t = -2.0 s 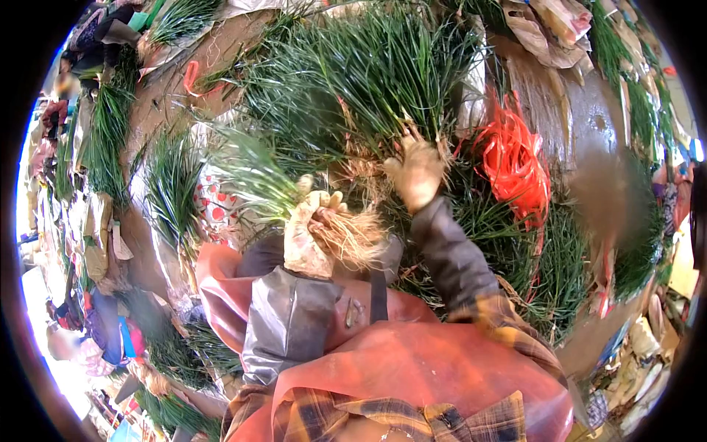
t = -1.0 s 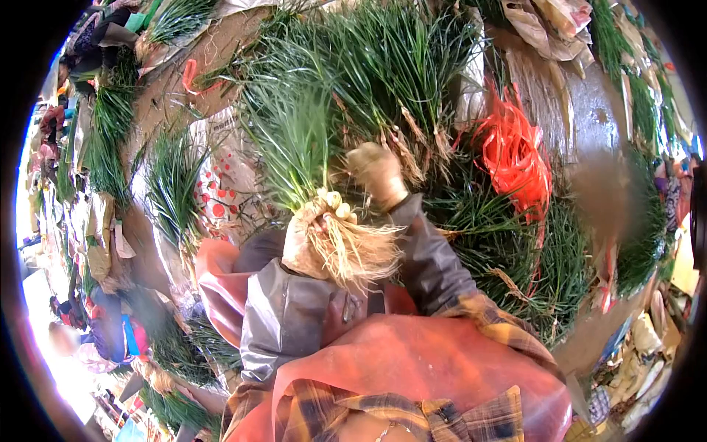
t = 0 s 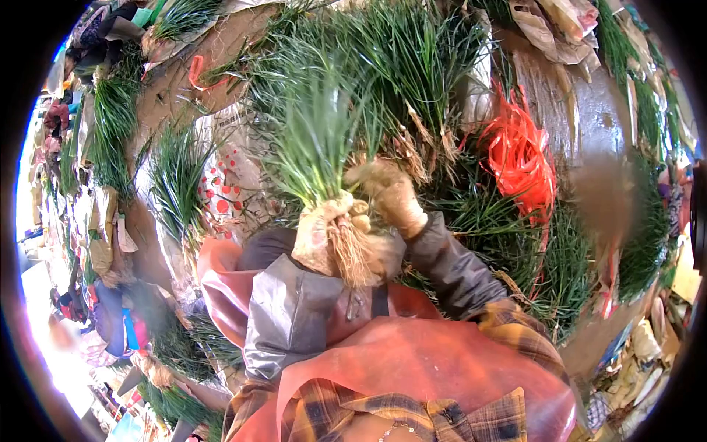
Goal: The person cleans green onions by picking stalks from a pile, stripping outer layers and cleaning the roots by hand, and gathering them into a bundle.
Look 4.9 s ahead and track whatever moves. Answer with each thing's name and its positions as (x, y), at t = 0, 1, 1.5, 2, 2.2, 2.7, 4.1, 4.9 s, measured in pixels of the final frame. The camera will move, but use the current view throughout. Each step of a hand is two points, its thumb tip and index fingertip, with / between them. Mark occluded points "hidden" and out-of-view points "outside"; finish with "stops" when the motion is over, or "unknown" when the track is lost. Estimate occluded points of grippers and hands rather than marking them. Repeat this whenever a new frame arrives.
bunch of green onions: (320, 186) (317, 181) (303, 183) (310, 178) (302, 180) (320, 180) (324, 175) (270, 182)
left hand: (341, 202)/(346, 197) (334, 192)/(345, 190) (322, 190)/(331, 185) (335, 188)/(338, 186) (317, 191)/(327, 179) (335, 194)/(346, 186) (341, 188)/(358, 184) (286, 187)/(290, 167)
right hand: (363, 184)/(358, 183) (349, 175)/(345, 176) (375, 147)/(386, 144) (366, 141)/(378, 135) (380, 148)/(389, 145) (358, 158)/(345, 168) (375, 187)/(366, 189) (399, 159)/(404, 154)

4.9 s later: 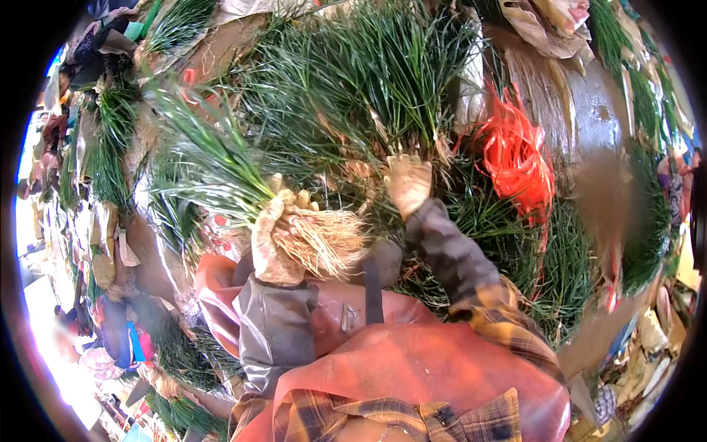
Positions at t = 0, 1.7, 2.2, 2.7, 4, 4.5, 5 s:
bunch of green onions: (260, 199) (277, 205) (285, 214) (303, 208) (300, 196) (306, 190) (316, 202)
left hand: (276, 204)/(280, 183) (295, 213)/(307, 204) (297, 228)/(311, 218) (312, 223)/(323, 218) (290, 208)/(310, 200) (311, 211)/(329, 195) (327, 216)/(347, 218)
right hand: (391, 166)/(397, 161) (395, 151)/(383, 164) (370, 187)/(361, 197) (380, 176)/(388, 178) (371, 175)/(369, 176) (406, 141)/(410, 143) (385, 188)/(382, 193)

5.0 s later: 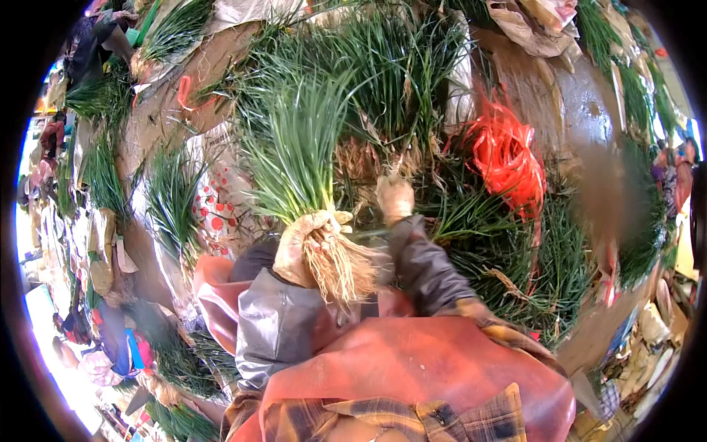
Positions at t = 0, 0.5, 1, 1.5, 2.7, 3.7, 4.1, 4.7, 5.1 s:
bunch of green onions: (309, 199) (305, 195) (313, 199) (300, 191) (318, 189) (319, 195) (286, 185) (291, 190) (286, 188)
left hand: (320, 212)/(339, 214) (314, 209)/(335, 204) (327, 214)/(347, 214) (315, 205)/(338, 200) (332, 207)/(346, 202) (325, 214)/(343, 210) (293, 203)/(308, 182) (298, 204)/(311, 188) (292, 204)/(305, 186)
right hand: (377, 188)/(375, 193) (397, 141)/(393, 141) (364, 171)/(362, 178) (407, 244)/(403, 236) (374, 180)/(367, 181) (339, 194)/(334, 180) (391, 155)/(396, 158) (390, 145)/(383, 154) (418, 253)/(420, 251)

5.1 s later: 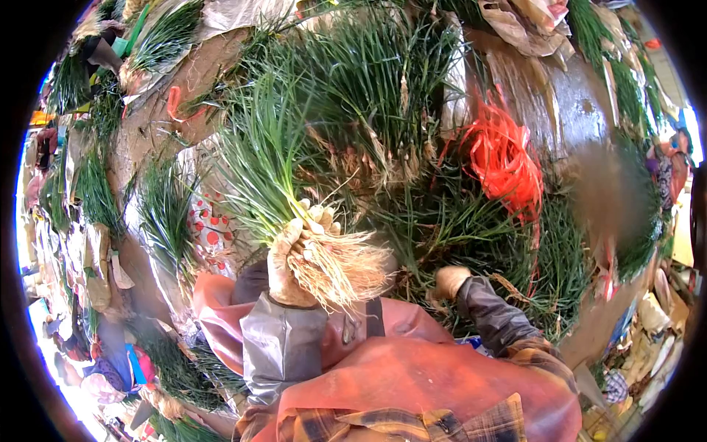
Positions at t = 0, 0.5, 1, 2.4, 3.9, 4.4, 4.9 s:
bunch of green onions: (285, 208) (277, 209) (280, 207) (311, 212) (309, 212) (296, 211) (309, 204)
left hand: (293, 225)/(305, 205) (288, 228)/(299, 208) (291, 229)/(303, 206) (308, 228)/(325, 202) (322, 228)/(334, 228) (306, 234)/(322, 208) (318, 219)/(337, 206)
right hand: (419, 262)/(421, 260) (405, 171)/(410, 172) (370, 125)/(375, 132) (389, 161)/(394, 158) (348, 190)/(339, 188) (387, 228)/(396, 221) (350, 209)/(346, 211)

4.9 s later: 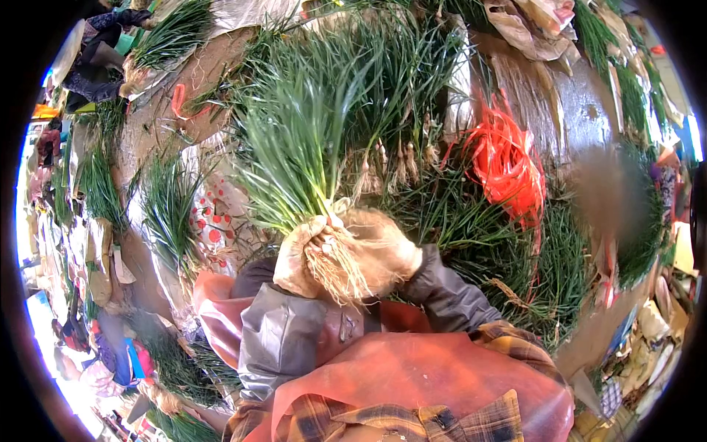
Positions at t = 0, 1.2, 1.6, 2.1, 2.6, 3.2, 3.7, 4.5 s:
bunch of green onions: (309, 206) (301, 210) (292, 210) (306, 204) (314, 209) (300, 197) (309, 205) (295, 202)
left hand: (318, 222)/(337, 208) (296, 228)/(324, 216) (285, 236)/(317, 219) (302, 223)/(327, 206) (316, 232)/(339, 218) (302, 216)/(322, 199) (313, 225)/(333, 217) (282, 227)/(305, 211)
right hand: (350, 212)/(346, 214) (327, 206)/(314, 184) (385, 236)/(386, 232) (386, 157)/(381, 159) (374, 172)/(371, 172) (366, 178)/(362, 177) (347, 177)/(351, 175) (345, 174)/(345, 172)

